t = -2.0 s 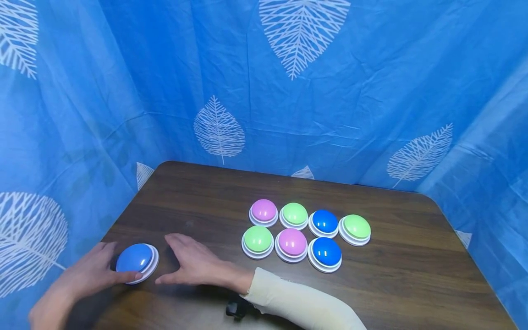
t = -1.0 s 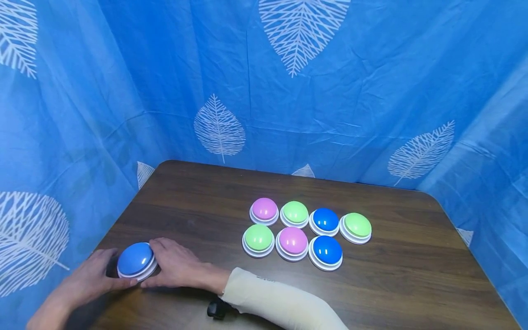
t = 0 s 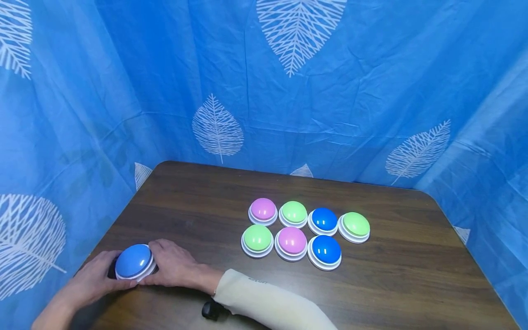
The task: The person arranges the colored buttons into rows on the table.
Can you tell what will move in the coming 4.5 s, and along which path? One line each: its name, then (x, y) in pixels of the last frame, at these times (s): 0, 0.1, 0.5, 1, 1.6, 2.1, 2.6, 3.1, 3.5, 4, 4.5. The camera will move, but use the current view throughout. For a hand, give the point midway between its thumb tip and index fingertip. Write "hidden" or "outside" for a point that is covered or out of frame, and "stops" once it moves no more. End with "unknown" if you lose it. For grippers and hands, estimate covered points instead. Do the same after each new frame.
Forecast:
light blue button: (135, 262) (135, 262) (135, 263) (136, 262) (142, 257) (155, 250) (174, 242) (188, 237) (201, 234) (216, 229) (230, 228)
left hand: (130, 268) (129, 268) (129, 268) (130, 268) (135, 260) (148, 255) (169, 248) (184, 244) (196, 240) (210, 236) (224, 234)
right hand: (143, 266) (143, 266) (142, 267) (143, 267) (147, 260) (161, 252) (180, 243) (194, 238) (208, 235) (223, 231) (237, 230)

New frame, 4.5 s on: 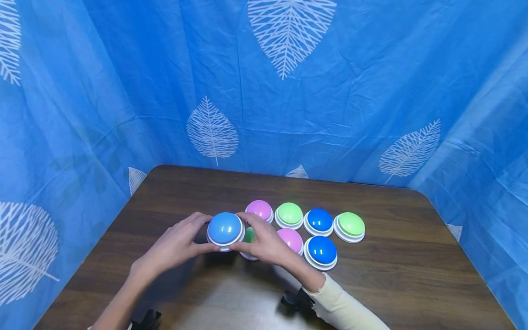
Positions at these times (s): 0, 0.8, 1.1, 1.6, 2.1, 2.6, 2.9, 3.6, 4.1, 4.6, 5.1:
light blue button: (225, 230) (245, 230) (250, 230) (264, 232) (276, 234) (287, 235) (298, 238) (320, 245) (334, 248) (343, 250) (349, 255)
left hand: (219, 236) (239, 235) (244, 236) (258, 237) (269, 237) (280, 238) (290, 241) (313, 247) (325, 249) (334, 252) (340, 257)
right hand: (232, 232) (252, 232) (258, 232) (271, 235) (283, 236) (294, 238) (306, 240) (328, 248) (341, 249) (351, 252) (356, 258)

